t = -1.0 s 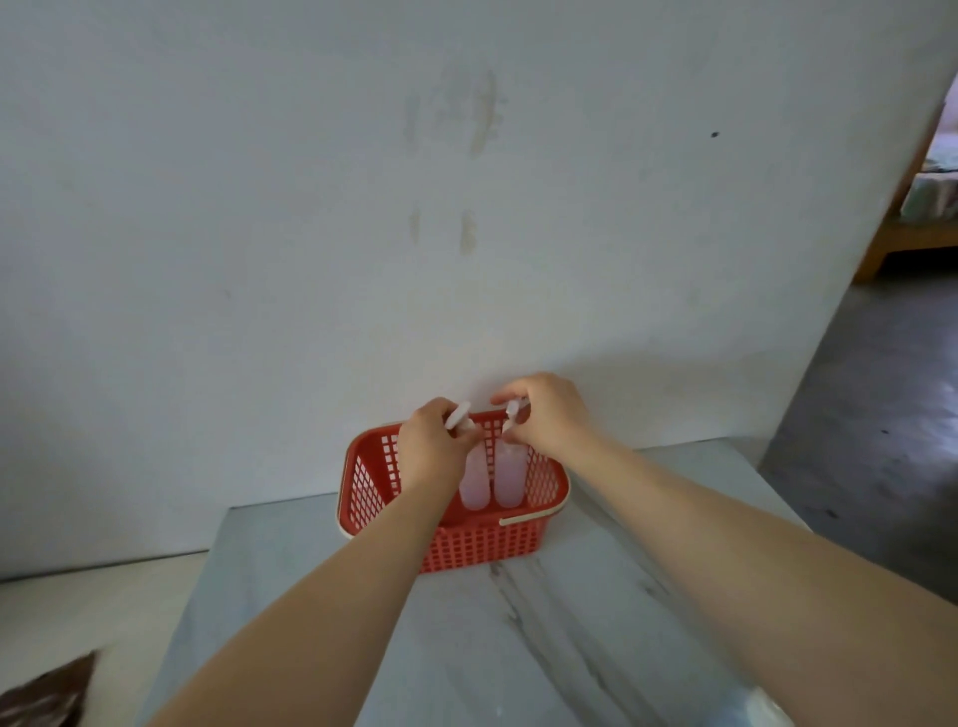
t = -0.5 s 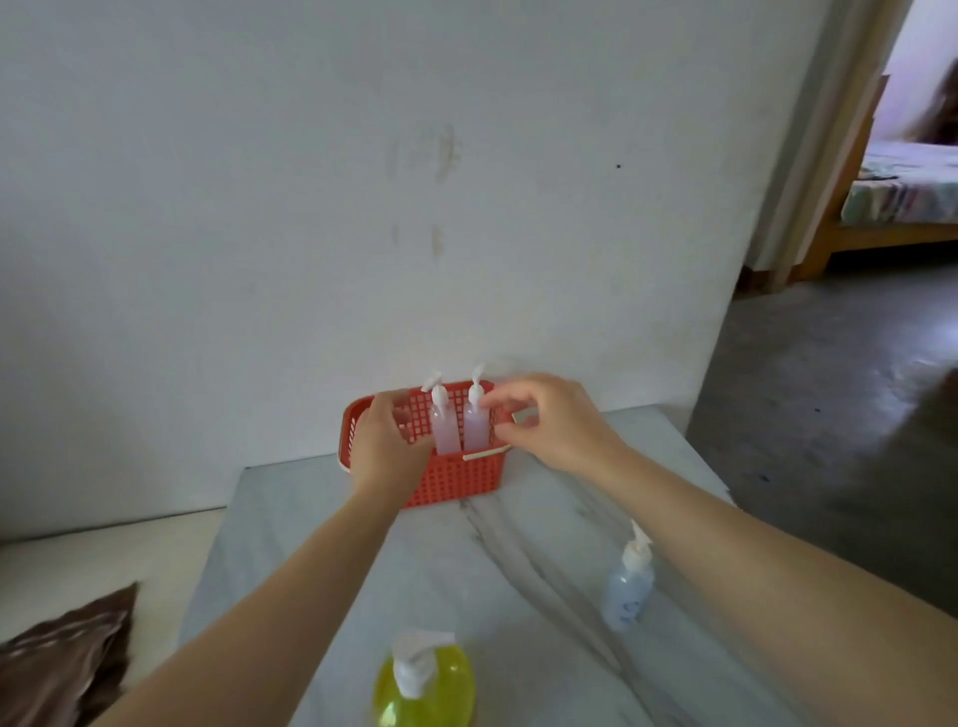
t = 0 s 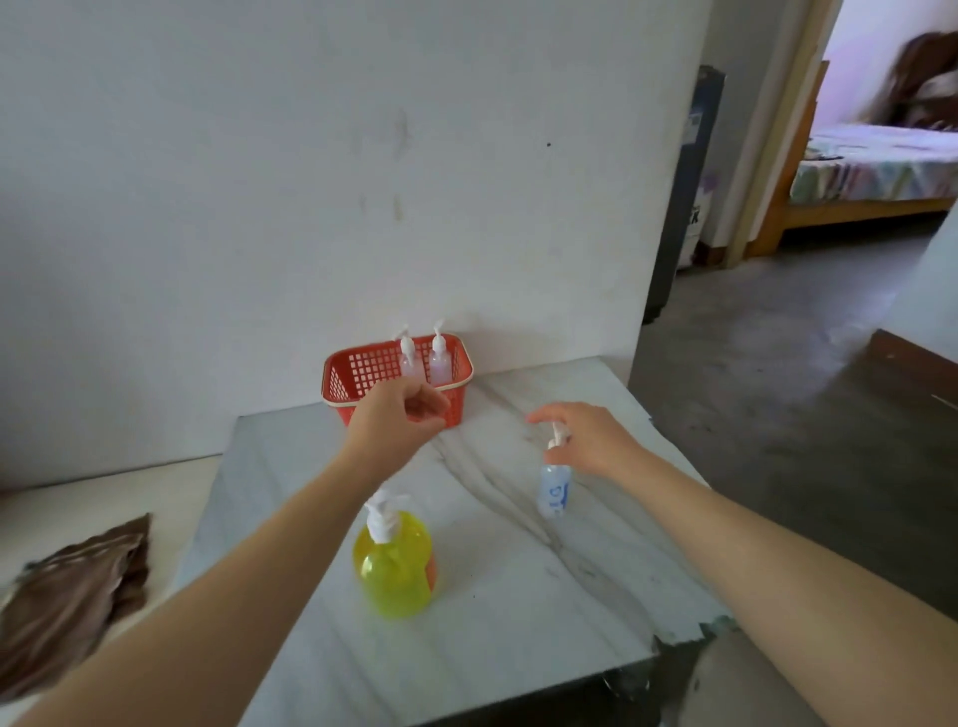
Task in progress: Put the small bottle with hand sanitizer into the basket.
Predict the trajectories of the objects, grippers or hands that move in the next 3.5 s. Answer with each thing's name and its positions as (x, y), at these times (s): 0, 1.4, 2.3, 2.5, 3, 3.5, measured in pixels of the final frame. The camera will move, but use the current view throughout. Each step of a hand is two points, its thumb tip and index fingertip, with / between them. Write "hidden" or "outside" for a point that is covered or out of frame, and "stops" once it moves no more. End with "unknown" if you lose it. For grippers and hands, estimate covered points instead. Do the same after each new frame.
small clear sanitizer pump bottle with blue label: (555, 484) (378, 359) (381, 381) (383, 375) (385, 360) (385, 360)
round yellow soap pump bottle: (395, 561) (319, 354) (343, 350) (353, 363) (378, 388) (372, 380)
left hand: (438, 424)/(448, 410) (282, 293)/(295, 286) (317, 296)/(325, 288) (338, 313)/(346, 301) (361, 355)/(377, 353) (359, 356)/(363, 342)
right hand: (549, 456)/(527, 419) (386, 327)/(366, 320) (389, 341)/(370, 349) (400, 344)/(385, 349) (425, 372)/(410, 377) (432, 357)/(418, 356)

